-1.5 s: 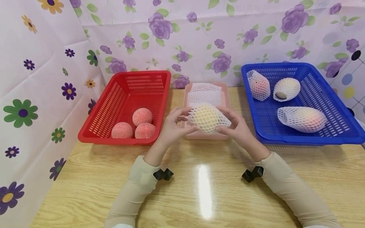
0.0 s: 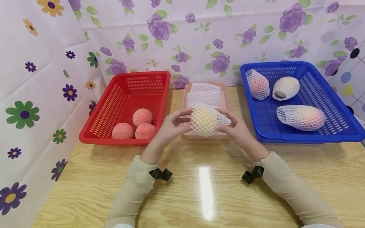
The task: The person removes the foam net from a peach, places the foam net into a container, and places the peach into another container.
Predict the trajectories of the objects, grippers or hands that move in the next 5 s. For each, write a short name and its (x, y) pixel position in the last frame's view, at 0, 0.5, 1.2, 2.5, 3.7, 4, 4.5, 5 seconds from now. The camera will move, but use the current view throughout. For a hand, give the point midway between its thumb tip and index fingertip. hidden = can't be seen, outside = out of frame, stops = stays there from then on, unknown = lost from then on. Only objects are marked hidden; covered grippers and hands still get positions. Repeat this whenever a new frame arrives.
yellow peach: (204, 120) (200, 121) (200, 123) (176, 114) (127, 98) (118, 95) (114, 96) (121, 104)
white foam net: (208, 120) (206, 121) (206, 123) (200, 113) (200, 118) (200, 122) (203, 122) (206, 123)
left hand: (190, 118) (189, 119) (189, 121) (172, 110) (125, 95) (116, 91) (112, 92) (118, 101)
right hand: (212, 118) (213, 120) (212, 122) (210, 110) (208, 113) (208, 117) (209, 117) (213, 119)

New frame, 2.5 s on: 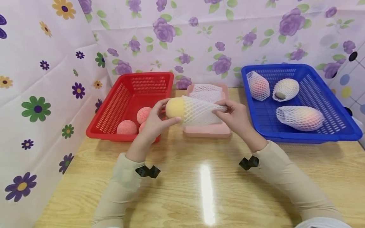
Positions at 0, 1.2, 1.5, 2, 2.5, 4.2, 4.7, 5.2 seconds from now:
yellow peach: (179, 110) (134, 94) (126, 91) (122, 93) (127, 102) hidden (130, 113) (129, 114)
white foam net: (201, 111) (200, 116) (200, 120) (203, 120) stops
left hand: (175, 108) (131, 93) (123, 89) (118, 90) (124, 99) unknown
right hand: (211, 109) (209, 112) (209, 116) (210, 116) (214, 118) (211, 121) (213, 120) (217, 115)

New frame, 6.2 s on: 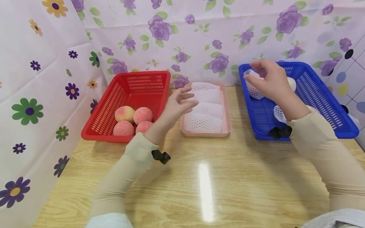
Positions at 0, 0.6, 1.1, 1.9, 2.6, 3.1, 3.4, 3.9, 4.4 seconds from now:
left hand: (192, 95) (216, 105) (230, 114) (246, 122) stops
right hand: (244, 71) (254, 65) (258, 67) (255, 75) (256, 81) (254, 86) (255, 86) (254, 87) (252, 91)

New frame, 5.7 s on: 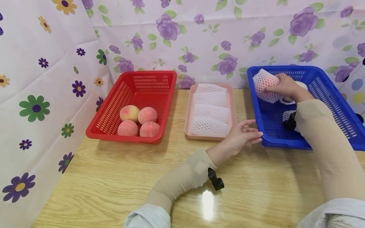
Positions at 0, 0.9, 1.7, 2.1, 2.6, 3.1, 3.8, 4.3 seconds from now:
pink peach: (268, 85) (268, 81) (261, 89) (260, 95) (255, 106) (247, 109) (235, 110) (230, 115)
white foam net: (266, 85) (265, 82) (259, 89) (258, 95) (253, 107) (246, 109) (234, 111) (230, 115)
left hand: (255, 127) (247, 122) (235, 107) (235, 102) (238, 104) (235, 108) (222, 111) (217, 114)
right hand: (264, 85) (263, 79) (255, 86) (253, 93) (247, 103) (242, 104) (235, 107) (231, 113)

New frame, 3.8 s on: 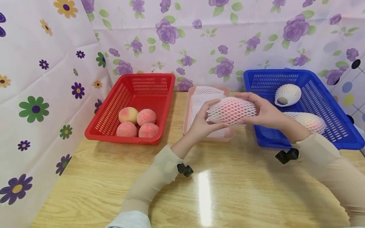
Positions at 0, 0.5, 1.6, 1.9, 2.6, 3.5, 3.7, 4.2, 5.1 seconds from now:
pink peach: (232, 111) (228, 115) (225, 114) (225, 115) (224, 117) (219, 117) (218, 117) (216, 118) (210, 120)
white foam net: (232, 111) (227, 116) (226, 114) (226, 115) (226, 117) (223, 119) (223, 119) (223, 119) (221, 122)
left hand: (220, 112) (215, 115) (200, 107) (199, 110) (202, 116) (205, 118) (205, 119) (205, 118) (200, 121)
right hand: (233, 108) (229, 114) (227, 113) (227, 114) (229, 115) (229, 116) (228, 115) (229, 116) (226, 119)

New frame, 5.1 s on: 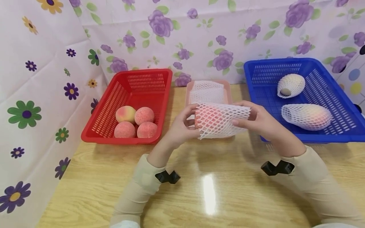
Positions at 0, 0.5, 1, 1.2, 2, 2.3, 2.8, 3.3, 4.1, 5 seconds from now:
pink peach: (209, 118) (200, 114) (180, 98) (172, 92) (142, 82) (141, 78) (139, 85) (138, 91) (145, 98) (150, 102)
white foam net: (221, 120) (213, 115) (206, 95) (201, 89) (203, 71) (202, 71) (208, 80) (207, 86) (205, 92) (207, 90)
left hand: (199, 119) (192, 114) (177, 96) (170, 90) (142, 77) (141, 75) (139, 81) (139, 87) (147, 95) (153, 97)
right hand: (227, 116) (222, 112) (214, 91) (210, 84) (210, 69) (208, 70) (214, 76) (213, 82) (211, 89) (214, 89)

